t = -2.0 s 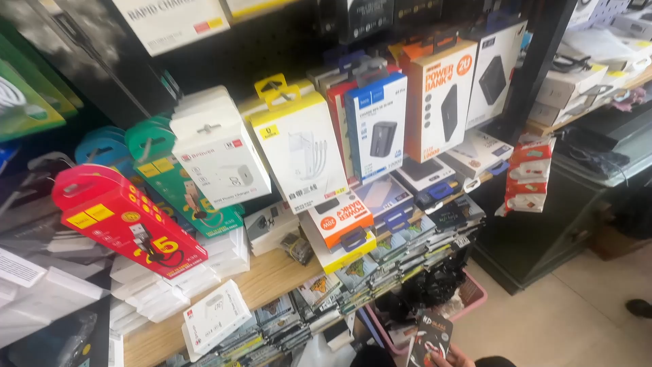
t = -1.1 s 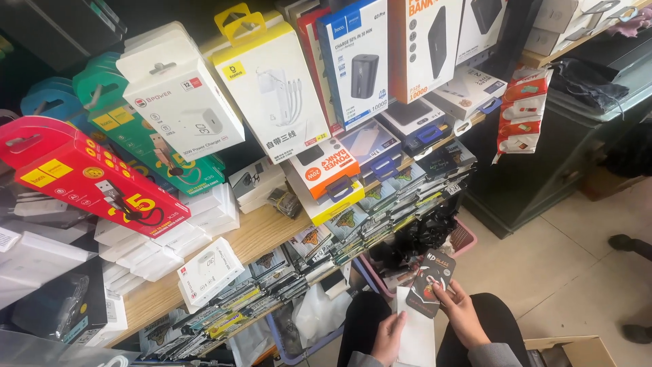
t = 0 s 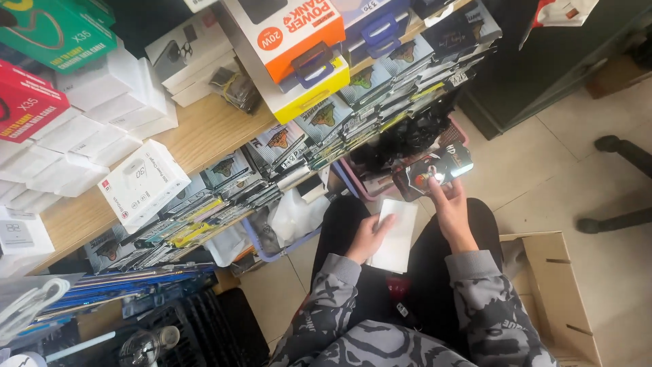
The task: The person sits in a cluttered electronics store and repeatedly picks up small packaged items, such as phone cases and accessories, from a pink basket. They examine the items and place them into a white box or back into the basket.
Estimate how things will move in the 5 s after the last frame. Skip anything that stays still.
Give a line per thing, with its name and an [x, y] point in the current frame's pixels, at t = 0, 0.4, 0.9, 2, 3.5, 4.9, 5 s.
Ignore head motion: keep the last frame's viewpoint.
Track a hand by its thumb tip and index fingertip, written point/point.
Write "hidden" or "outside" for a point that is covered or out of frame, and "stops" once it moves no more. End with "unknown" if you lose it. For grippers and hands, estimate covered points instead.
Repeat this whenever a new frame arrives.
black HD Glass screen protector: [433, 171] [413, 180] [413, 189] [398, 227] [503, 312] hidden hidden
left hand: [397, 215]/[396, 229] [392, 211]/[392, 230] [399, 218]/[394, 236] [378, 206]/[391, 210] [386, 208]/[404, 213] [397, 221]/[399, 223] [397, 222]/[399, 225]
right hand: [428, 176]/[434, 165] [409, 186]/[411, 177] [420, 182]/[434, 156] [410, 205]/[412, 193] [497, 321]/[508, 317] [416, 189]/[410, 195] [416, 189]/[411, 199]

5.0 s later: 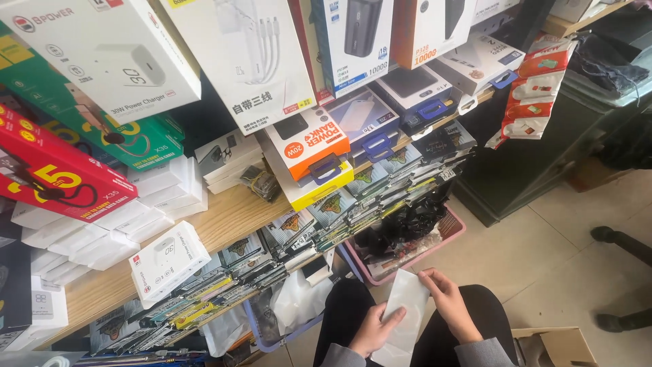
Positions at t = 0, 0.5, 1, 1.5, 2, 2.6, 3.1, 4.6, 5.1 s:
stack of white protector sleeves: [401, 320] [403, 322] [399, 319] [394, 316] [394, 332] [386, 319] [394, 332] stops
black HD Glass screen protector: hidden hidden [408, 277] [448, 259] [419, 281] [393, 267] [416, 281] [407, 274] [416, 281]
left hand: [403, 308]/[406, 312] [408, 313]/[409, 312] [401, 305]/[404, 303] [391, 299]/[396, 295] [397, 306]/[401, 305] [381, 292]/[386, 291] [394, 304]/[400, 302] [389, 299]/[395, 299] [394, 304]/[400, 302]
right hand: [419, 274]/[416, 284] [422, 275]/[419, 282] [422, 270]/[426, 285] [472, 257]/[467, 249] [435, 264]/[433, 257] [398, 302]/[382, 290] [430, 266]/[431, 242] [397, 308]/[383, 293] [424, 268]/[421, 247]

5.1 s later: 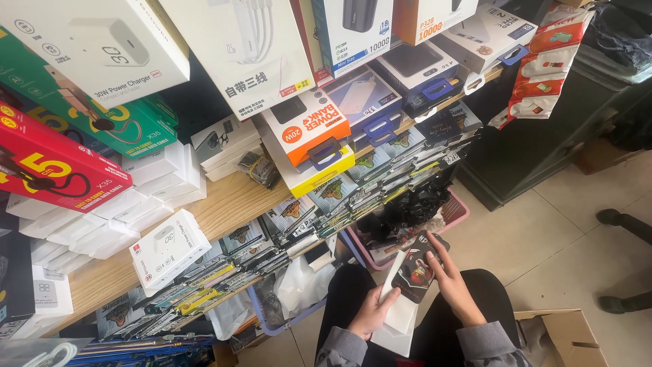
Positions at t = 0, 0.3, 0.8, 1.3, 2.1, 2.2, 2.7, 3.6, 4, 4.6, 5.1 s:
stack of white protector sleeves: [396, 316] [394, 313] [393, 311] [391, 306] [393, 306] [392, 303] [395, 309] [394, 307] [395, 310] [399, 315] [394, 307]
black HD Glass screen protector: [420, 267] [413, 261] [409, 258] [399, 248] [403, 253] [398, 249] [410, 258] [407, 254] [411, 257] [422, 264] [409, 253]
left hand: [398, 290]/[404, 288] [394, 285]/[397, 292] [391, 283]/[397, 286] [386, 277]/[391, 285] [391, 273]/[396, 286] [389, 272]/[394, 282] [396, 278]/[400, 290] [393, 276]/[397, 287] [394, 280]/[397, 291] [401, 285]/[403, 295] [392, 277]/[396, 288]
right hand: [428, 254]/[424, 233] [412, 268]/[403, 245] [416, 263]/[404, 249] [399, 277]/[388, 264] [406, 266]/[402, 243] [401, 279]/[390, 264] [421, 256]/[426, 234] [412, 264]/[409, 245] [405, 272]/[400, 248] [424, 252]/[426, 230] [401, 286]/[388, 274]

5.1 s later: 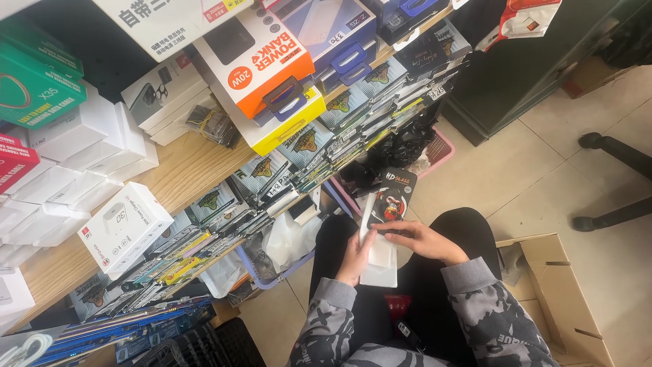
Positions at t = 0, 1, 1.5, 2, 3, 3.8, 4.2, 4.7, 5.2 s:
black HD Glass screen protector: [391, 201] [380, 197] [397, 207] [390, 202] [395, 205] [401, 205] [404, 207] [414, 190] [400, 203]
left hand: [375, 227]/[380, 236] [372, 222]/[379, 230] [380, 229]/[383, 241] [375, 226]/[380, 236] [377, 229]/[381, 240] [377, 227]/[383, 230] [372, 226]/[377, 222] [379, 231]/[386, 235] [379, 231]/[387, 237]
right hand: [384, 235]/[370, 224] [387, 228]/[376, 228] [408, 199]/[412, 173] [389, 219]/[376, 209] [390, 217]/[376, 211] [400, 205]/[398, 197] [404, 200]/[401, 198] [419, 193]/[419, 192] [403, 204]/[401, 207]

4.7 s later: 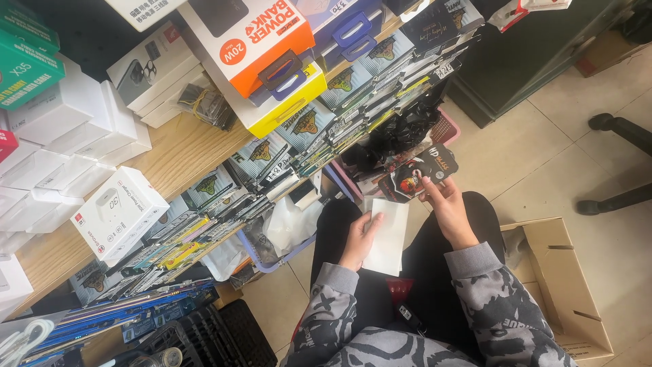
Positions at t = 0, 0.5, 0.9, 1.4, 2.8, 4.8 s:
stack of white protector sleeves: [386, 238] [386, 239] [387, 240] [385, 241] [384, 244] [372, 245]
black HD Glass screen protector: [419, 173] [404, 186] [399, 192] [396, 197] [410, 206] hidden
left hand: [383, 215]/[390, 220] [383, 216]/[391, 221] [386, 217]/[393, 221] [384, 215]/[391, 220] [381, 209]/[388, 211] [367, 234]/[376, 222]
right hand: [425, 177]/[424, 175] [407, 187]/[406, 191] [401, 196]/[399, 199] [405, 196]/[407, 170] [429, 191]/[434, 168] unknown

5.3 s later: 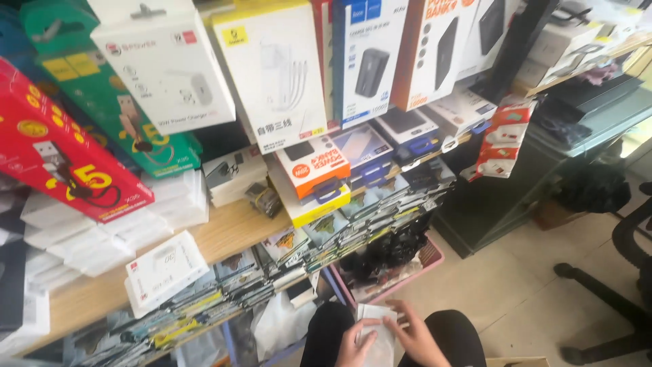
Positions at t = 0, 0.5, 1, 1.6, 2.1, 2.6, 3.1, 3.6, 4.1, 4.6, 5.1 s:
stack of white protector sleeves: [376, 336] [387, 326] [391, 329] [393, 332] [384, 333] [382, 349] [376, 348] [382, 353] stops
black HD Glass screen protector: hidden hidden hidden [408, 301] [447, 296] [405, 308] [394, 298] [404, 308] [399, 300] stops
left hand: [375, 333]/[382, 325] [377, 325]/[376, 308] [388, 331]/[391, 331] [390, 334]/[391, 333] [382, 329]/[383, 328] [385, 332]/[388, 331] [377, 325]/[383, 323] [384, 330]/[391, 329] [381, 327]/[387, 326] stops
right hand: [388, 317]/[385, 305] [401, 308]/[397, 301] [411, 301]/[406, 310] [418, 296]/[412, 299] [471, 290]/[463, 284] [420, 296]/[422, 284] [384, 334]/[370, 315] [410, 300]/[412, 274] [387, 328]/[373, 317] [395, 314]/[391, 286] [403, 304]/[400, 280]

